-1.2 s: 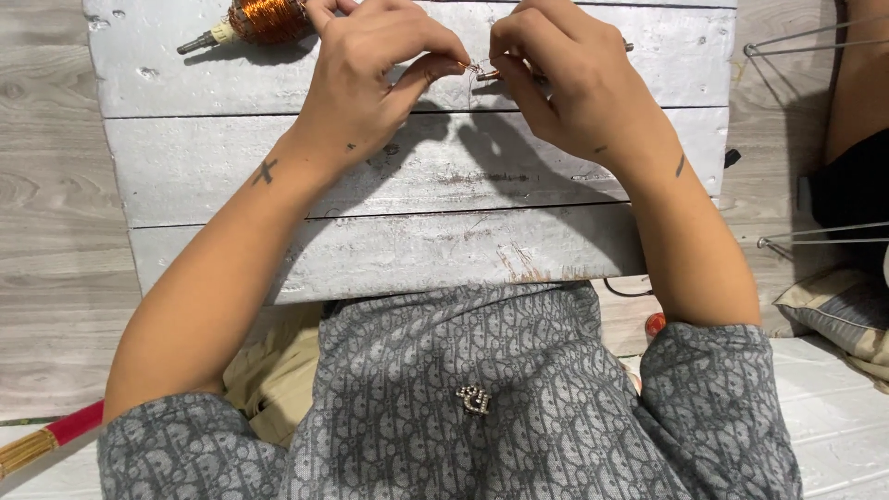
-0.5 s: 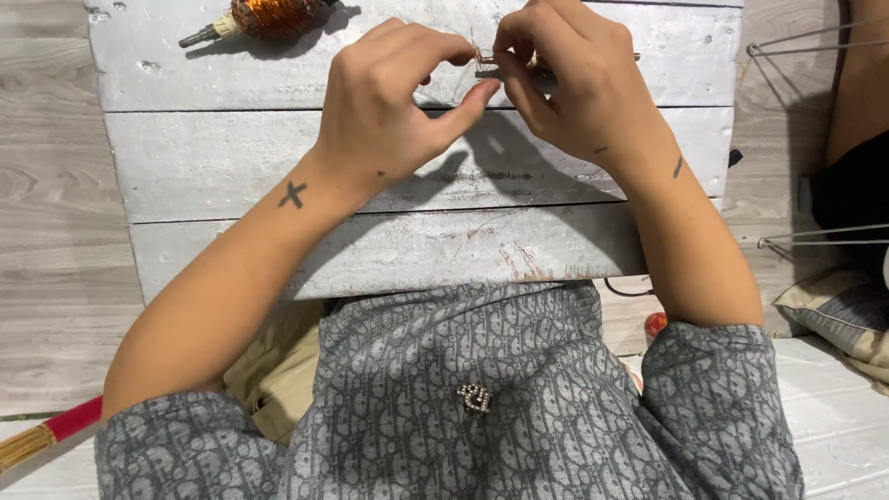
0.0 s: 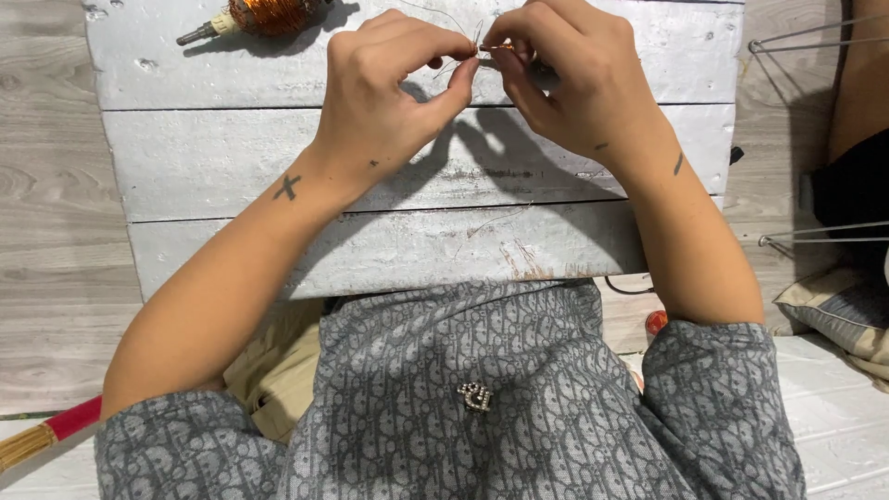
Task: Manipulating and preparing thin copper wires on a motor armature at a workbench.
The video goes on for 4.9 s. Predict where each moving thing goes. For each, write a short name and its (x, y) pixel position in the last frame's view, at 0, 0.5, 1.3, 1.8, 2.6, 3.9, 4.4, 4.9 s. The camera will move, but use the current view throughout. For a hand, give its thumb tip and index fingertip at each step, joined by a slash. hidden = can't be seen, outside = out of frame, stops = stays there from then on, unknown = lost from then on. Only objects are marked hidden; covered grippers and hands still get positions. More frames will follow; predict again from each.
left hand: (471, 57)/(469, 59) (474, 54)/(475, 50) (471, 47)/(467, 48) (469, 51)/(462, 54) (472, 52)/(468, 53) (460, 42)/(464, 60) (467, 58)/(465, 69) (474, 75)/(467, 72)
right hand: (504, 45)/(496, 48) (504, 33)/(492, 52) (506, 33)/(503, 50) (511, 28)/(511, 52) (507, 30)/(504, 53) (491, 37)/(491, 52) (498, 59)/(496, 69) (511, 44)/(511, 58)

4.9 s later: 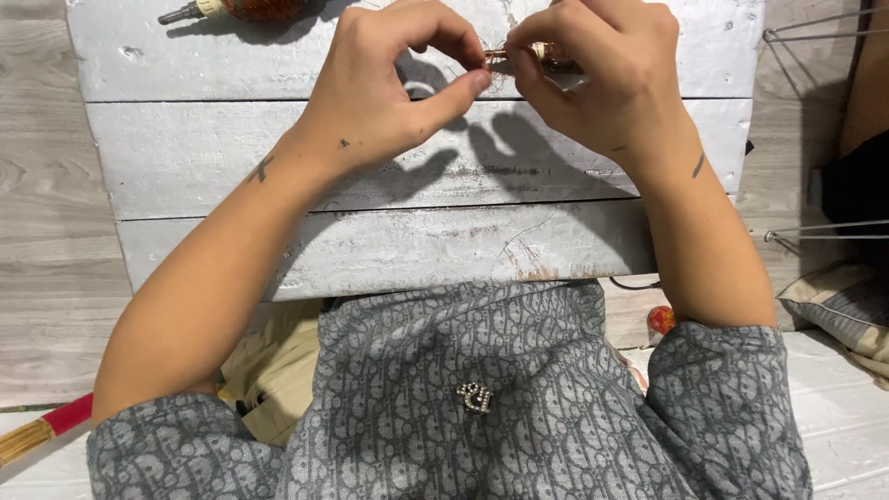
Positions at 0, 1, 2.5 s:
left hand: (484, 71)/(476, 67) (486, 43)/(478, 54) (488, 55)/(474, 57)
right hand: (523, 35)/(522, 51) (512, 46)/(516, 49) (502, 35)/(497, 59)

